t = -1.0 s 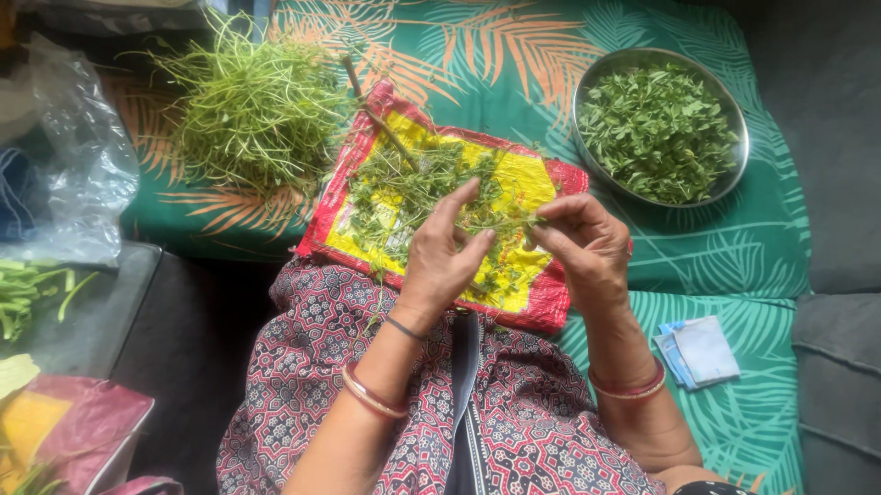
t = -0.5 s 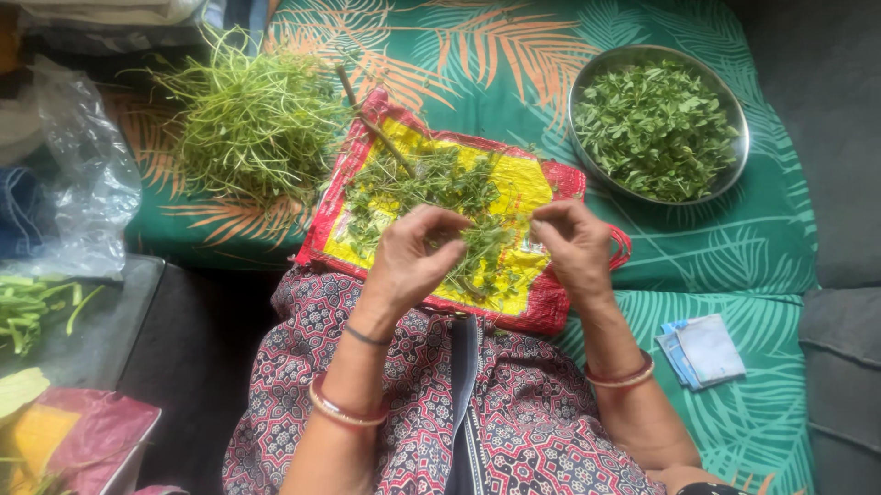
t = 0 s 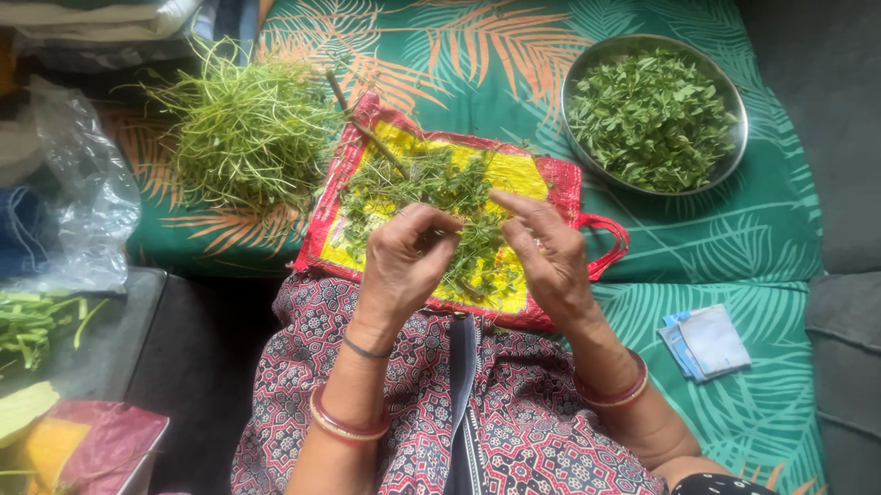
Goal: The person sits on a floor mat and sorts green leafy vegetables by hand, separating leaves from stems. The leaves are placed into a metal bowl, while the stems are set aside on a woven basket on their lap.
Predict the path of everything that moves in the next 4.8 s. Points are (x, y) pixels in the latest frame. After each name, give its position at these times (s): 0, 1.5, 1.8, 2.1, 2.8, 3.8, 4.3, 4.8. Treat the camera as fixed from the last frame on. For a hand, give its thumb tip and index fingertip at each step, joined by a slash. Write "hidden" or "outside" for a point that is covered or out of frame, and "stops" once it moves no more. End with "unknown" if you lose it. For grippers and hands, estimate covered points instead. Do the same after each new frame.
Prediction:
small leafy green sprig: hidden (500, 221) (549, 216) (518, 247) hidden hidden hidden hidden
small leafy green sprig: hidden hidden hidden hidden (483, 219) (483, 241) (485, 252) (485, 259)
left hand: (454, 233)/(457, 226) (363, 210)/(366, 188) (356, 215)/(364, 217) (486, 250)/(486, 240) (349, 211)/(353, 209) (444, 221)/(466, 218) (474, 240)/(477, 232) (468, 239)/(468, 249)
right hand: (506, 229)/(495, 200) (519, 220)/(518, 217) (552, 216)/(547, 218) (523, 244)/(513, 239) (497, 209)/(499, 202) (515, 237)/(509, 243) (494, 241)/(491, 253) (506, 248)/(500, 249)

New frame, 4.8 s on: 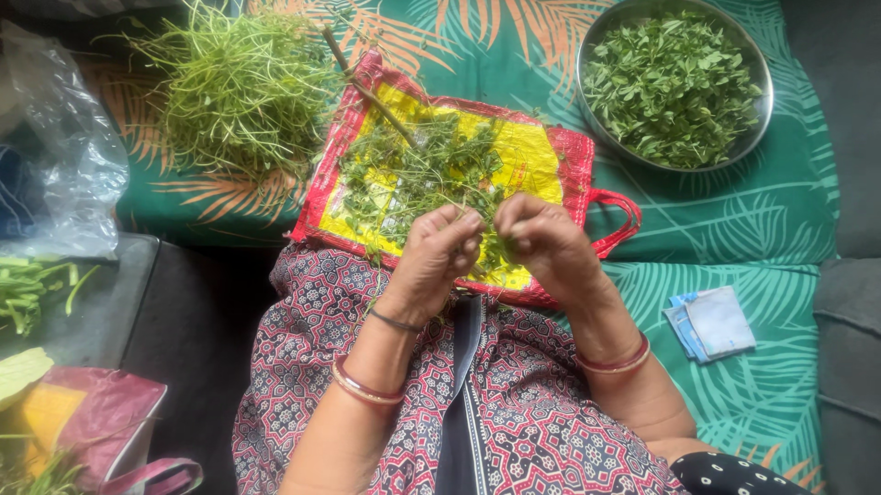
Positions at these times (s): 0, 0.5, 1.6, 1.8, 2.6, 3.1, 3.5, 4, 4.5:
thin green stems with leaves: hidden hidden hidden hidden hidden hidden (374, 147) (375, 167) (417, 145)
left hand: (475, 216)/(474, 226) (464, 209)/(464, 215) (359, 188)/(369, 214) (346, 177)/(355, 202) (403, 172)/(374, 139) (461, 194)/(473, 188) (405, 171)/(418, 168) (374, 185)/(351, 172) (400, 159)/(394, 156)
right hand: (514, 226)/(507, 227) (484, 241)/(480, 231) (761, 32)/(757, 30) (710, 71)/(708, 92) (504, 197)/(504, 197) (486, 222)/(480, 225) (509, 214)/(493, 215) (551, 160)/(548, 149) (514, 210)/(512, 200)

